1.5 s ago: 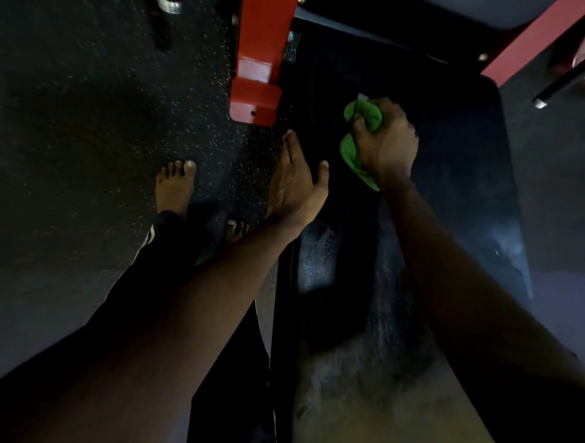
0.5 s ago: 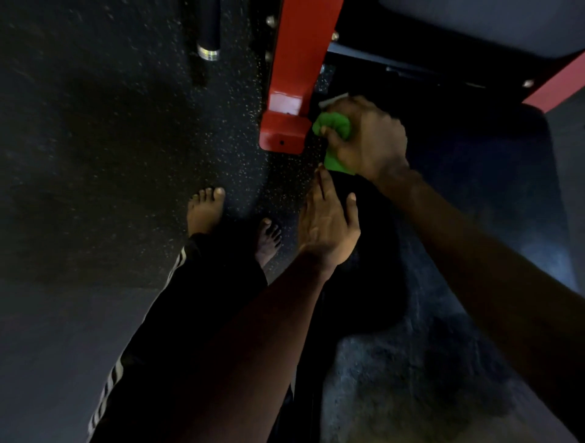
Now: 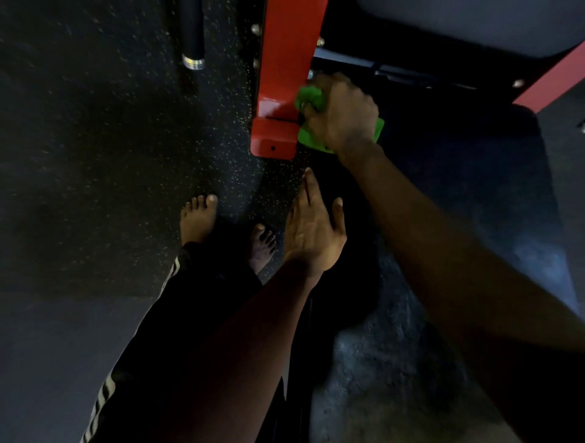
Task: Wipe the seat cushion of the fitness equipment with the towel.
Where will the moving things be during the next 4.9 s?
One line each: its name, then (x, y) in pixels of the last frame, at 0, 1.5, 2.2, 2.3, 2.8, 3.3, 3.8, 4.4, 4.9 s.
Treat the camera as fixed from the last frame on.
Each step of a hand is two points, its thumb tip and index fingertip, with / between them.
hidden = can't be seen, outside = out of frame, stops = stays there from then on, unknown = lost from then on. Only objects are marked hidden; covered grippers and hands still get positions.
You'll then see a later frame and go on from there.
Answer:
green towel: (327, 121) (435, 180) (478, 213) (449, 213) (476, 206) (468, 179) (424, 158) (405, 120) (476, 169)
left hand: (338, 197)/(308, 169) (337, 199)/(331, 164) stops
right hand: (303, 111)/(314, 92) (444, 159)/(454, 156) (477, 194)/(491, 185) (445, 197)/(461, 181) (478, 181)/(489, 179) (472, 160)/(483, 149) (432, 139)/(442, 126) (401, 98)/(411, 87) (480, 149)/(494, 143)

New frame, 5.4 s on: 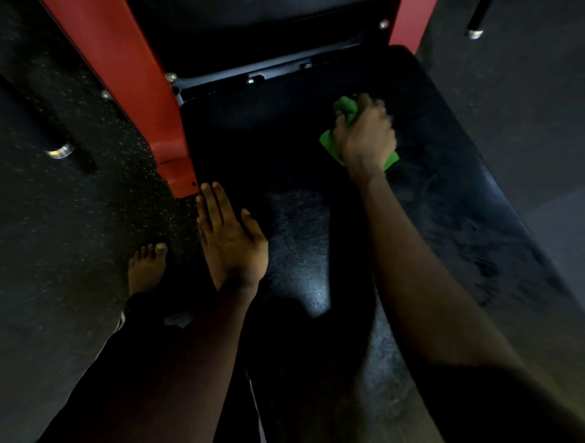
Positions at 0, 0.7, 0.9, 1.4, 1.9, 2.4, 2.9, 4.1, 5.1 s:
green towel: (350, 136) (350, 214) (399, 205) (320, 189) (467, 226) (364, 234) (401, 223) (347, 290) (479, 290)
left hand: (241, 212)/(212, 187) (241, 212)/(211, 187) (240, 212)/(210, 187) (241, 213)/(212, 186) (243, 236)/(213, 212) (249, 257)/(220, 231) (248, 256)/(220, 229) (246, 272)/(221, 244) (287, 319)/(258, 288)
right hand: (335, 119)/(348, 105) (338, 202)/(345, 179) (395, 186)/(406, 165) (305, 176)/(314, 157) (472, 206)/(491, 205) (370, 221)/(375, 193) (393, 203)/(411, 185) (335, 276)/(340, 246) (485, 272)/(499, 256)

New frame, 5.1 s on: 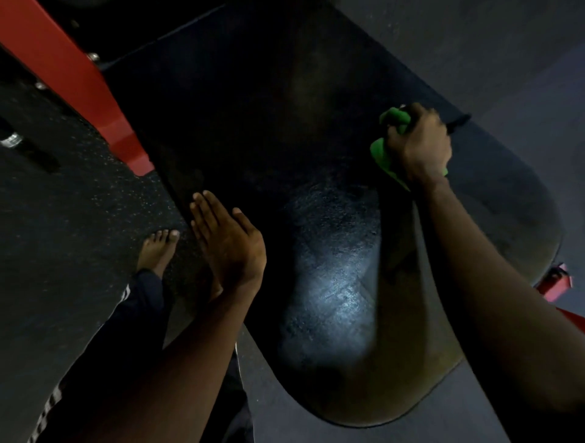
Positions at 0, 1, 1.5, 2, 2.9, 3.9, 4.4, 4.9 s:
green towel: (397, 149) (336, 129) (433, 118) (397, 142) (437, 164) (204, 180) (194, 197) (274, 233)
left hand: (231, 212)/(202, 197) (232, 210)/(204, 197) (231, 210)/(202, 195) (232, 210)/(202, 194) (232, 210)/(201, 192) (215, 254)/(193, 238) (180, 285)/(177, 277) (233, 251)/(203, 229)
right hand: (392, 127)/(404, 113) (321, 112)/(330, 96) (425, 99)/(436, 93) (391, 124)/(399, 104) (434, 144)/(447, 136) (169, 171)/(174, 151) (159, 203)/(151, 178) (250, 231)/(246, 210)

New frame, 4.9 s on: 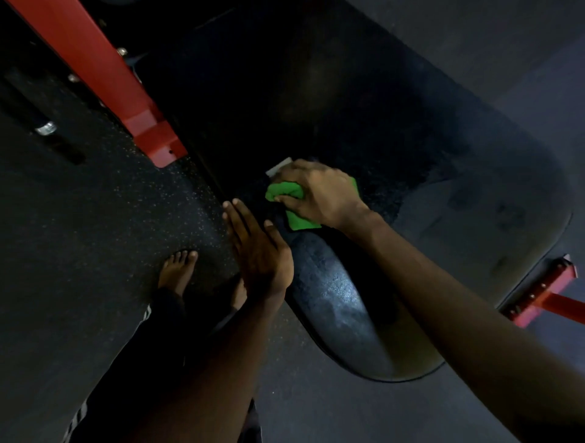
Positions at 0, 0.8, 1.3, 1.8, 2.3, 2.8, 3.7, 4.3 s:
green towel: (304, 204) (401, 224) (401, 301) (394, 266) (457, 201) (408, 246) (470, 176) (485, 151)
left hand: (267, 221)/(237, 202) (310, 233)/(289, 204) (311, 235)/(295, 208) (316, 236)/(297, 208) (314, 236)/(297, 208) (315, 236)/(297, 207) (389, 250)/(362, 224) (390, 251)/(363, 224)
right hand: (283, 201)/(278, 182) (395, 202)/(403, 183) (390, 283)/(392, 259) (374, 247)/(378, 229) (448, 177)/(458, 167) (401, 226)/(400, 200) (461, 163)/(468, 144) (483, 139)/(485, 123)

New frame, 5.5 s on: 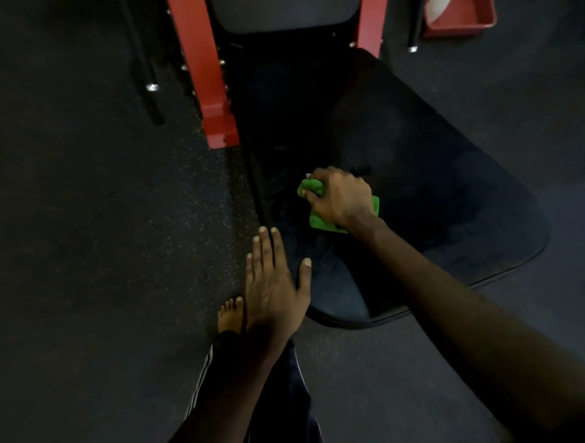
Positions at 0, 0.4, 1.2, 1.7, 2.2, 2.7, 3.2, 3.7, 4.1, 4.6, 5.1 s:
green towel: (331, 207) (273, 174) (273, 224) (281, 232) (359, 314) (378, 295) (402, 302) (393, 293) (479, 265) (434, 274) (434, 289)
left hand: (306, 259)/(270, 229) (300, 260)/(268, 230) (295, 289)/(266, 259) (271, 296)/(257, 267) (287, 274)/(269, 246) (295, 267)/(287, 240) (317, 274)/(312, 246) (336, 282)/(332, 253) (336, 283)/(330, 253) (359, 282)/(346, 252) (362, 284)/(351, 254)
right hand: (304, 193)/(310, 180) (248, 169)/(255, 158) (251, 219)/(250, 205) (262, 231)/(262, 218) (336, 305)/(328, 288) (354, 280)/(351, 260) (386, 288)/(385, 267) (362, 271)/(368, 256) (455, 241)/(466, 233) (417, 257)/(416, 240) (407, 276)/(406, 257)

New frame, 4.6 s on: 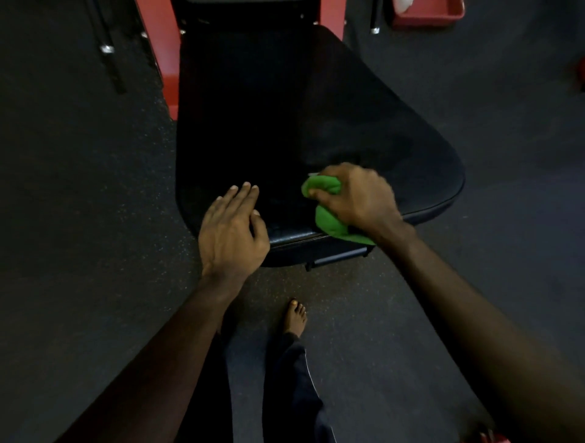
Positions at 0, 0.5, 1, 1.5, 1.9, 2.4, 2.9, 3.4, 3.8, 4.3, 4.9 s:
green towel: (333, 210) (327, 222) (393, 202) (392, 200) (369, 205) (443, 191) (452, 168) (433, 181) (425, 178) (414, 154) (410, 126)
left hand: (253, 211)/(248, 187) (255, 213)/(253, 189) (255, 213)/(252, 189) (257, 213)/(252, 190) (331, 194)/(320, 175) (372, 194)/(352, 173) (368, 197)/(349, 178) (367, 196)/(347, 177) (367, 196)/(349, 175) (371, 194)/(351, 173) (389, 182)/(364, 166)
right hand: (313, 190)/(318, 177) (295, 203)/(302, 189) (367, 175)/(378, 172) (373, 176)/(384, 166) (352, 185)/(356, 174) (427, 170)/(429, 161) (434, 144)/(438, 141) (416, 158)/(418, 152) (405, 160)/(407, 153) (398, 140)/(398, 139) (397, 109)/(398, 110)

